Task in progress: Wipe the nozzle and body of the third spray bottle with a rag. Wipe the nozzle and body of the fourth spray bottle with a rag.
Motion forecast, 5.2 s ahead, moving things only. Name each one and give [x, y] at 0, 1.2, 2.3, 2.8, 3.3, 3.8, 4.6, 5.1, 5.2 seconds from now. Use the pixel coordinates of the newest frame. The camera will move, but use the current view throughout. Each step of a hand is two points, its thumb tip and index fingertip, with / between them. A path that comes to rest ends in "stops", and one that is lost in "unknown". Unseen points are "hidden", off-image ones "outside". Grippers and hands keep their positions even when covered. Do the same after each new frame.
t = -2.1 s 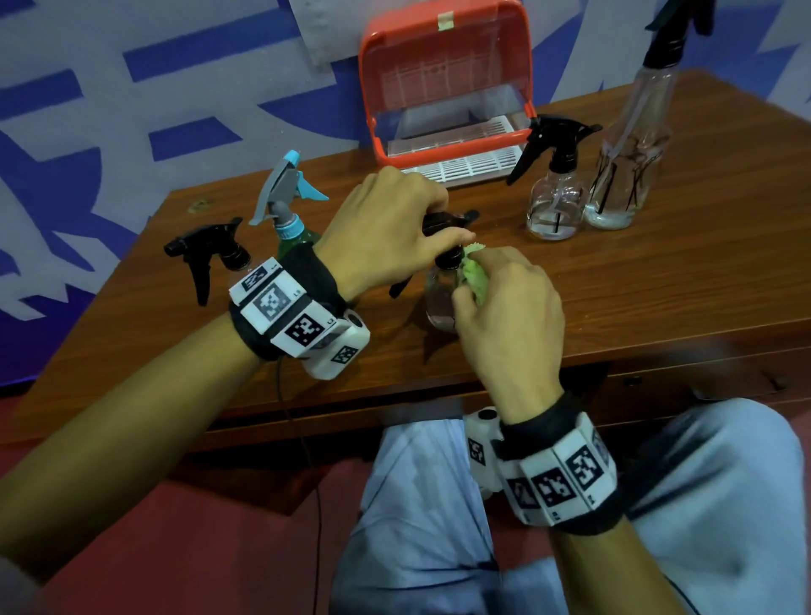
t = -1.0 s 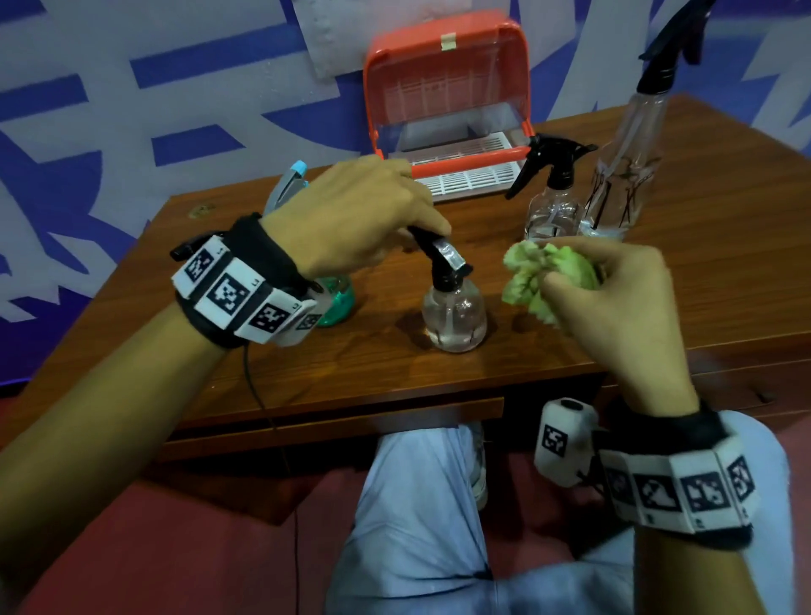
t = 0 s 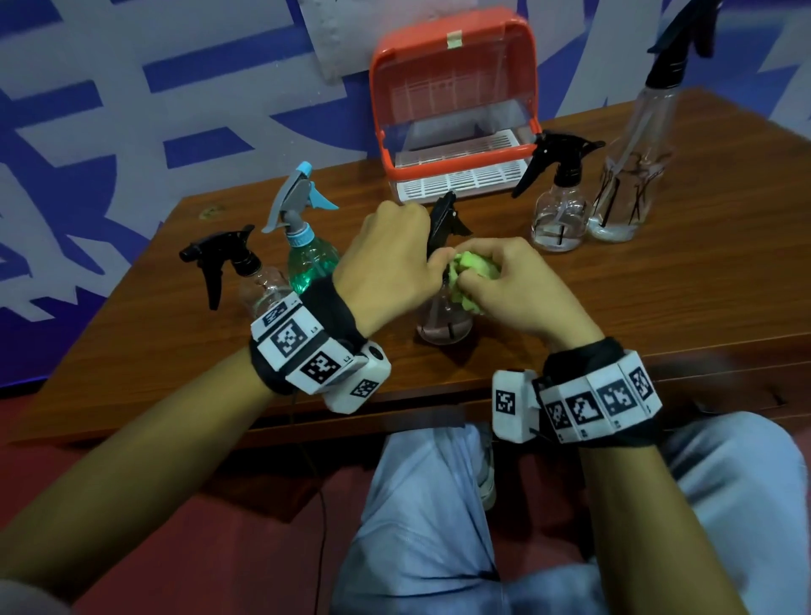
green rag: [469, 276] [491, 295] [491, 314] [506, 307] [502, 314] [562, 282] [586, 304] [568, 255] [557, 259]
small round clear spray bottle with black trigger: [444, 299] [442, 287] [408, 220] [388, 262] [386, 200] stops
small clear spray bottle with black marks and black trigger: [559, 200] [559, 200] [559, 200] [559, 200] [559, 200] [559, 200] [521, 237] [513, 286] [510, 288]
left hand: [456, 246]/[428, 243] [444, 231]/[422, 259] [396, 160]/[382, 201] [382, 209]/[367, 232] [429, 186]/[392, 154] [566, 170]/[563, 107] [525, 182]/[513, 177] [516, 239]/[516, 230] [516, 238]/[515, 229]
right hand: [461, 276]/[443, 263] [489, 289]/[488, 259] [498, 298]/[476, 293] [516, 297]/[520, 281] [492, 341]/[493, 275] [556, 298]/[567, 273] [597, 327]/[575, 291] [561, 240]/[569, 211] [544, 248]/[549, 220]

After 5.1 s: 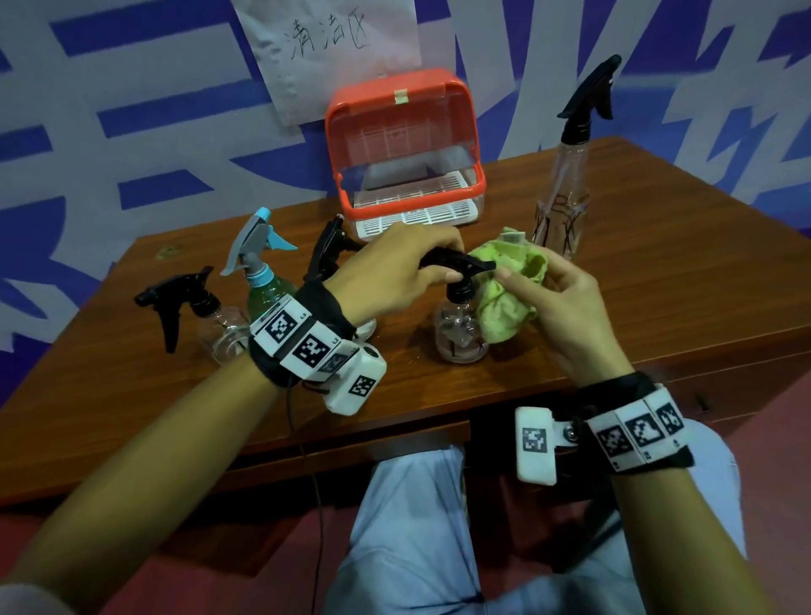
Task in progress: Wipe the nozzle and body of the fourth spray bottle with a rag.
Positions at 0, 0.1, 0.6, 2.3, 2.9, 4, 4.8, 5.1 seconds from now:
green rag: [507, 287] [498, 291] [502, 305] [492, 302] [500, 305] [482, 323] [444, 313] [501, 296]
small clear spray bottle with black marks and black trigger: [460, 317] [458, 318] [461, 322] [455, 323] [458, 322] [446, 309] [428, 301] [433, 303]
left hand: [460, 275]/[460, 266] [460, 274]/[459, 265] [468, 272]/[460, 262] [447, 269]/[453, 265] [469, 273]/[453, 265] [470, 267]/[451, 231] [467, 258]/[428, 233] [409, 220]/[448, 203]
right hand: [499, 274]/[506, 248] [486, 281]/[489, 256] [486, 289]/[481, 276] [475, 298]/[477, 274] [485, 313]/[483, 278] [485, 304]/[480, 296] [454, 343]/[435, 312] [515, 297]/[504, 266]

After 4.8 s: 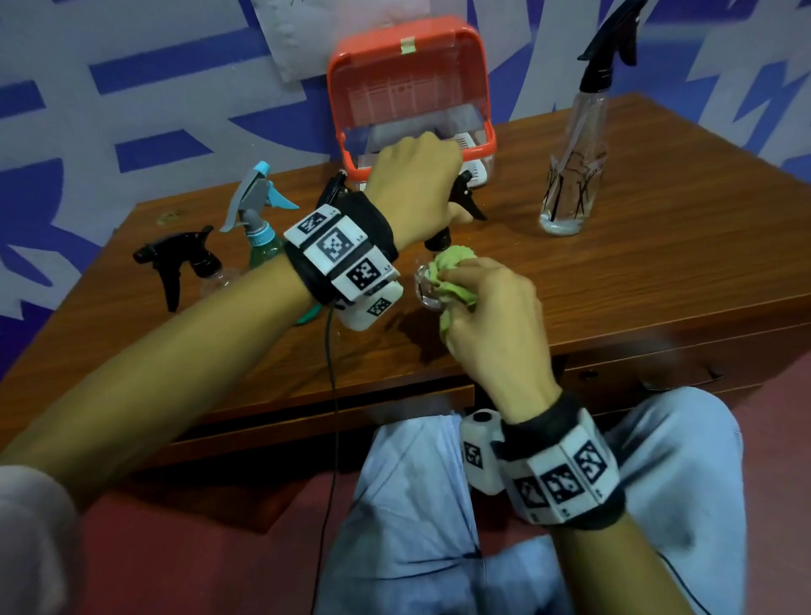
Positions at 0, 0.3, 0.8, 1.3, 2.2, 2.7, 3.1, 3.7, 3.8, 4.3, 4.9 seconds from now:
green rag: [450, 273] [510, 255] [455, 277] [464, 261] [478, 253] [476, 280] [507, 253] [474, 259] [473, 260] [469, 277] [455, 258]
small clear spray bottle with black marks and black trigger: [433, 260] [439, 262] [413, 282] [425, 293] [445, 277] [441, 279] [447, 273] [438, 274] [438, 273] [432, 269] [426, 271]
left hand: [475, 216]/[435, 188] [415, 175]/[456, 156] [409, 193]/[416, 186] [406, 222]/[401, 212] [456, 242]/[429, 215] [464, 231]/[428, 225] [412, 190]/[450, 168] [434, 224]/[428, 219] [438, 228]/[428, 221] [440, 229]/[423, 217] [445, 218]/[414, 223]
right hand: [459, 304]/[441, 272] [524, 255]/[514, 223] [452, 266]/[446, 241] [465, 257]/[457, 227] [471, 250]/[468, 230] [469, 286]/[466, 256] [514, 241]/[518, 212] [465, 263]/[464, 235] [467, 269]/[464, 238] [472, 264]/[470, 246] [450, 279]/[448, 244]

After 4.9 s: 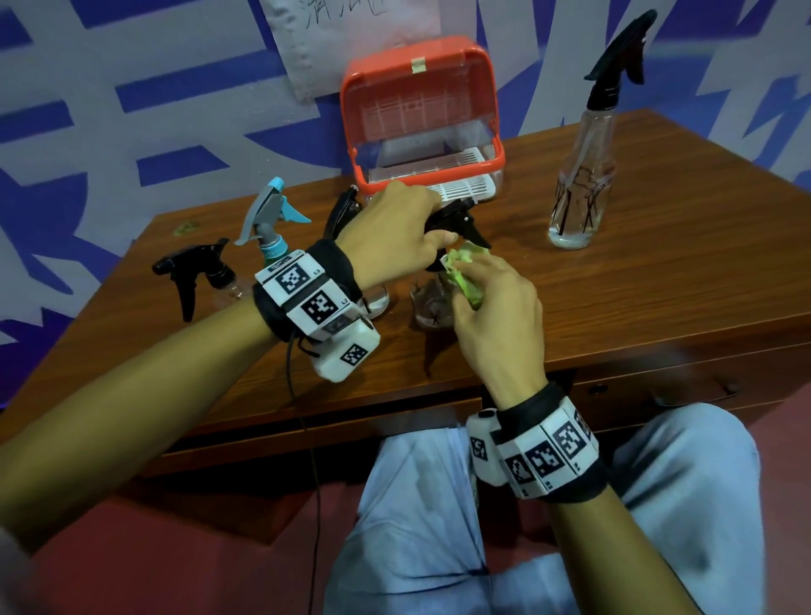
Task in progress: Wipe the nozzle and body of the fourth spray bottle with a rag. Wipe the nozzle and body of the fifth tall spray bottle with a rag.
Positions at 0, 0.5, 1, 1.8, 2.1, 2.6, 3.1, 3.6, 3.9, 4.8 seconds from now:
green rag: [464, 271] [447, 288] [516, 294] [532, 334] [588, 267] [594, 306] [615, 279] [666, 204] [626, 203] [653, 252]
small clear spray bottle with black marks and black trigger: [435, 284] [431, 277] [447, 271] stops
tall clear spray bottle with black trigger: [587, 162] [587, 162] [587, 162] [587, 162] [587, 162] [588, 170] [579, 181] [567, 230] [566, 239] [558, 235]
left hand: [453, 232]/[423, 237] [446, 225]/[415, 239] [458, 216]/[429, 223] [573, 143]/[540, 125] [632, 77]/[599, 15] [642, 72]/[617, 42] [623, 82]/[608, 60] [635, 132]/[615, 103] [619, 152]/[571, 136] [604, 156]/[594, 140]
right hand: [459, 292]/[457, 258] [445, 318]/[436, 297] [522, 281]/[527, 259] [533, 319]/[522, 306] [592, 262]/[602, 243] [605, 318]/[604, 288] [620, 295]/[623, 267] [666, 209]/[678, 174] [622, 211]/[620, 174] [656, 265]/[658, 238]

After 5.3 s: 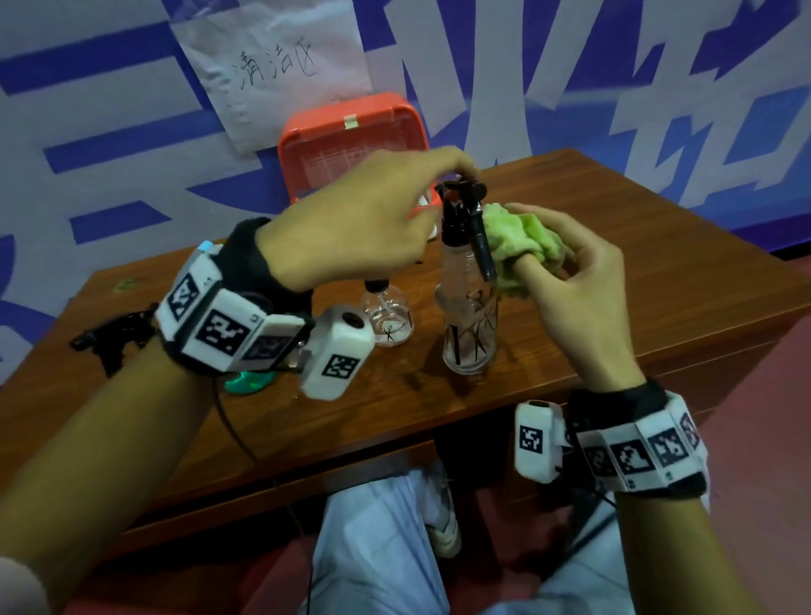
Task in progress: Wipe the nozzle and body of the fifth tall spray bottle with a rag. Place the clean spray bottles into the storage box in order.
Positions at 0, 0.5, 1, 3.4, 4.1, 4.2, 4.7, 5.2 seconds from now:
green rag: [520, 243] [494, 289] [494, 280] [512, 270] [606, 275] stops
tall clear spray bottle with black trigger: [468, 289] [446, 294] [451, 305] [456, 302] [496, 270] [497, 271] [497, 275] [492, 279]
left hand: [444, 206]/[475, 172] [443, 194]/[441, 188] [450, 213]/[448, 198] [468, 197]/[445, 234] [517, 171]/[494, 207] [506, 156]/[497, 209] [386, 245]/[374, 221] [376, 256]/[364, 237]
right hand: [522, 261]/[513, 213] [491, 302]/[486, 280] [489, 290]/[478, 269] [525, 261]/[510, 246] [558, 251]/[545, 217] [526, 251]/[519, 218] [469, 236]/[483, 204] [468, 252]/[475, 217]

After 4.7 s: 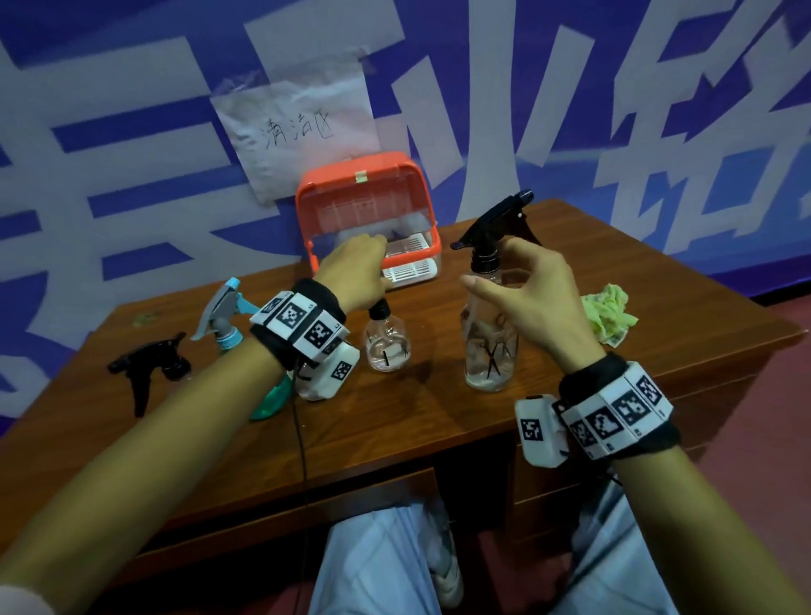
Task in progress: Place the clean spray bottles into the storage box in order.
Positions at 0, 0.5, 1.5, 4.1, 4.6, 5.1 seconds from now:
small clear spray bottle with black marks and black trigger: [385, 332] [384, 330] [409, 210] [391, 223] stops
tall clear spray bottle with black trigger: [489, 309] [485, 313] [453, 163] [410, 202] stops
left hand: [391, 283]/[380, 262] [382, 292]/[371, 276] [396, 198]/[395, 192] [339, 200]/[340, 194] [184, 259]/[184, 268] [158, 360]/[135, 361]
right hand: [463, 275]/[475, 248] [462, 289]/[469, 260] [442, 142]/[447, 126] [387, 177]/[390, 179] [298, 317]/[268, 274] [305, 329]/[301, 309]

